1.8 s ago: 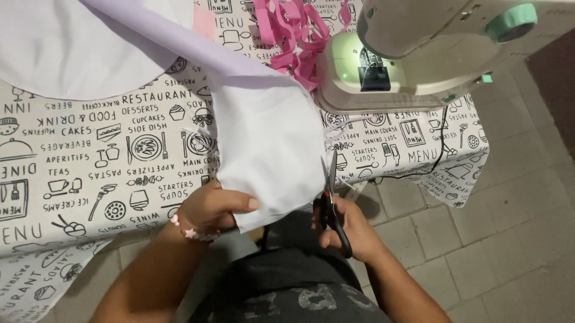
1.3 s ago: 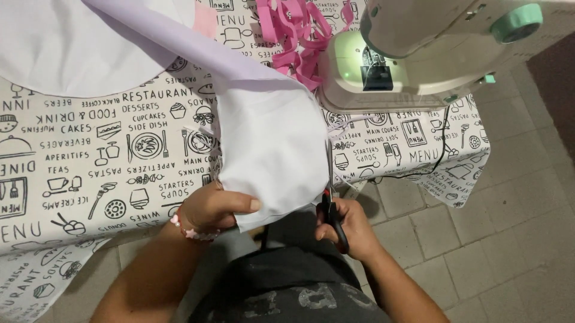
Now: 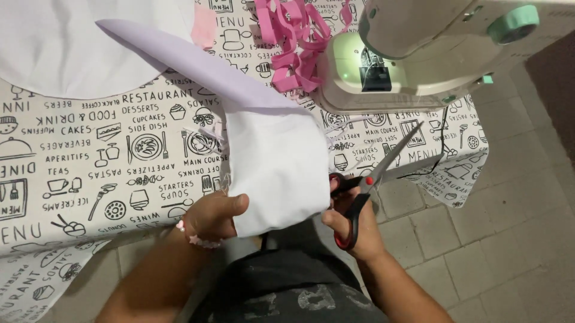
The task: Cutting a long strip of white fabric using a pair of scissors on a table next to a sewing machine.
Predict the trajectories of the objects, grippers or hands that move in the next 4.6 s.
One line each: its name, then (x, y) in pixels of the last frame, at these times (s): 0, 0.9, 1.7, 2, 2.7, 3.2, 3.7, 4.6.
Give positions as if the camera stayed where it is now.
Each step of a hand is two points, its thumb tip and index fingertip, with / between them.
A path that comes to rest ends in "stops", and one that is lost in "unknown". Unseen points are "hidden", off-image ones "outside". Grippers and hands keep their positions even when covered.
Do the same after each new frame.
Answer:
long white and lilac fabric strip: (268, 135) (233, 130) (244, 153) (249, 141) (247, 124) (250, 126) (253, 127) (256, 127)
scissors with black and red handles: (368, 181) (327, 182) (350, 188) (326, 200) (319, 205) (320, 200) (321, 196) (322, 192)
left hand: (251, 195)/(287, 195) (230, 22)/outside (240, 236)/(253, 229) (223, 163)/(252, 176) (235, 202)/(262, 198) (246, 212)/(266, 194) (255, 191)/(269, 201) (265, 222)/(269, 212)
right hand: (317, 210)/(322, 195) (294, 221)/(314, 224) (312, 240)/(294, 221) (297, 241)/(333, 236) (301, 243)/(318, 234) (307, 248)/(314, 229) (300, 227)/(315, 225) (304, 228)/(317, 228)

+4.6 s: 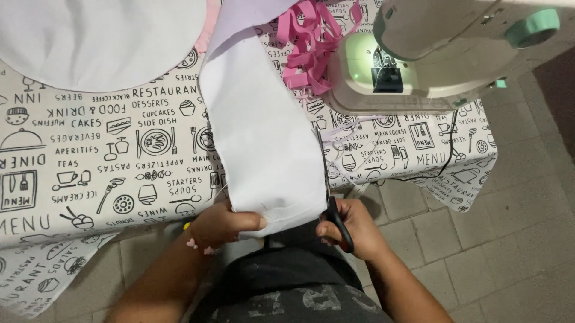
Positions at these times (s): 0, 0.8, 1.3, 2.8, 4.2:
long white and lilac fabric strip: (265, 126) (280, 127) (288, 126) (292, 130) (293, 132)
scissors with black and red handles: (329, 193) (353, 184) (341, 185) (342, 195) (339, 193)
left hand: (272, 221)/(275, 211) (216, 148)/(299, 146) (256, 167)/(279, 139) (271, 210)/(282, 192) (270, 220)/(276, 212)
right hand: (310, 228)/(323, 229) (315, 220)/(341, 227) (313, 220)/(335, 221) (318, 237)/(315, 210) (314, 223)/(332, 223)

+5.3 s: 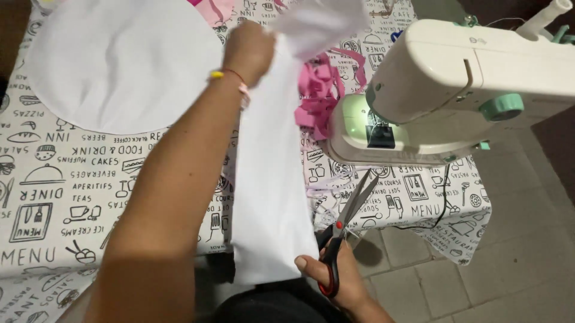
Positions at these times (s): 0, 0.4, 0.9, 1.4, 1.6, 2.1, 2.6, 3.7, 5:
long white and lilac fabric strip: (270, 148) (248, 159) (251, 155) (247, 176) (255, 171) (258, 165) (259, 169) (262, 170) (270, 179)
scissors with black and red handles: (339, 225) (326, 219) (331, 225) (329, 232) (331, 227) (319, 238) (317, 243) (327, 250) (329, 241)
left hand: (267, 45)/(261, 55) (203, 95)/(196, 84) (224, 133)/(219, 105) (142, 254)/(262, 240) (218, 209)/(262, 194) (232, 214)/(252, 185) (235, 209)/(250, 179) (242, 238)/(255, 239) (266, 257)/(286, 246)
right hand: (297, 257)/(324, 261) (285, 262)/(311, 262) (290, 265)/(305, 265) (294, 286)/(274, 250) (304, 271)/(315, 271) (298, 285)/(309, 258) (297, 290)/(300, 249) (306, 298)/(307, 255) (307, 272)/(318, 265)

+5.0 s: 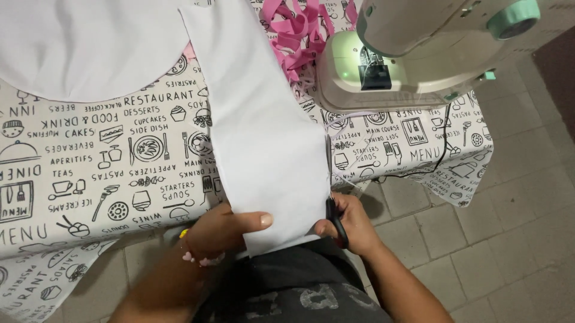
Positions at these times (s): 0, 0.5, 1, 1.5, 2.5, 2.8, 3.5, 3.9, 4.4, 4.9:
long white and lilac fabric strip: (262, 135) (267, 133) (267, 138) (271, 140) (269, 142) stops
scissors with black and red handles: (330, 195) (332, 199) (330, 194) (332, 190) (333, 191) (331, 194) (329, 195) (331, 192) (331, 188) (364, 168)
left hand: (265, 214)/(285, 202) (262, 188)/(282, 172) (265, 203)/(283, 186) (276, 212)/(285, 197) (269, 208)/(283, 194) (270, 207)/(282, 194) (269, 214)/(281, 198) (276, 214)/(283, 201) (270, 216)/(269, 207) (251, 231)/(250, 213)
right hand: (310, 226)/(320, 219) (308, 235)/(314, 218) (305, 224)/(316, 215) (308, 230)/(308, 210) (307, 227)/(309, 207) (310, 238)/(310, 212) (312, 241)/(310, 214) (306, 227)/(315, 218) (309, 229)/(317, 212) (323, 208)/(328, 192)

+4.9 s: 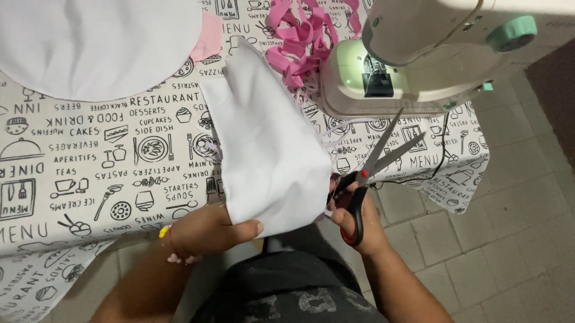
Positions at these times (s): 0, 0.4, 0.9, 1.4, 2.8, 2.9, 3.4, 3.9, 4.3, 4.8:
long white and lilac fabric strip: (270, 148) (267, 143) (258, 126) (254, 126) (252, 126) (251, 126) (249, 120) (247, 116) (251, 115) (251, 115)
scissors with black and red handles: (365, 173) (344, 165) (325, 195) (325, 190) (325, 192) (325, 192) (325, 194) (323, 189) stops
left hand: (252, 234)/(250, 216) (249, 169)/(274, 145) (231, 158)/(255, 138) (233, 166)/(257, 155) (236, 170)/(260, 169) (236, 171)/(259, 171) (237, 176)/(254, 170) (245, 184)/(261, 171) (256, 196)/(273, 179) (264, 199)/(277, 183)
right hand: (324, 211)/(329, 196) (296, 206)/(309, 204) (305, 246)/(312, 213) (304, 227)/(320, 220) (301, 234)/(318, 215) (303, 230)/(320, 217) (307, 242)/(317, 214) (304, 226)/(321, 218) (302, 233)/(316, 218) (308, 241)/(318, 220)

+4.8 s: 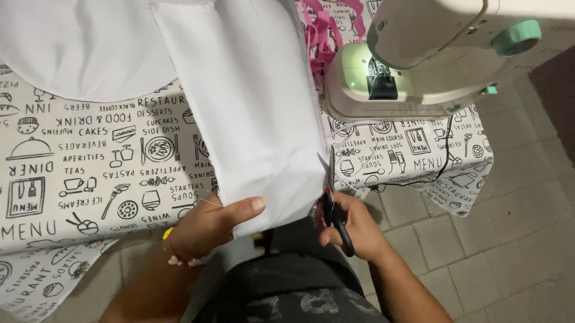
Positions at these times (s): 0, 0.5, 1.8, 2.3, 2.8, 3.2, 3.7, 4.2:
long white and lilac fabric strip: (256, 117) (260, 117) (273, 123) (264, 125) (271, 136) (271, 138) (279, 144) (282, 161)
scissors with black and red handles: (329, 191) (330, 189) (337, 185) (335, 188) (334, 184) (335, 184) (340, 179) (340, 188)
left hand: (268, 200)/(281, 185) (271, 201)/(282, 188) (269, 221)/(282, 198) (247, 191)/(271, 193) (259, 189)/(276, 188) (262, 192)/(272, 190) (269, 200)/(280, 184) (269, 197)/(278, 188)
right hand: (311, 243)/(321, 221) (309, 232)/(324, 224) (320, 228)/(320, 214) (304, 223)/(319, 220) (311, 228)/(319, 209) (308, 217)/(324, 213) (319, 219)/(315, 191) (310, 212)/(325, 212)

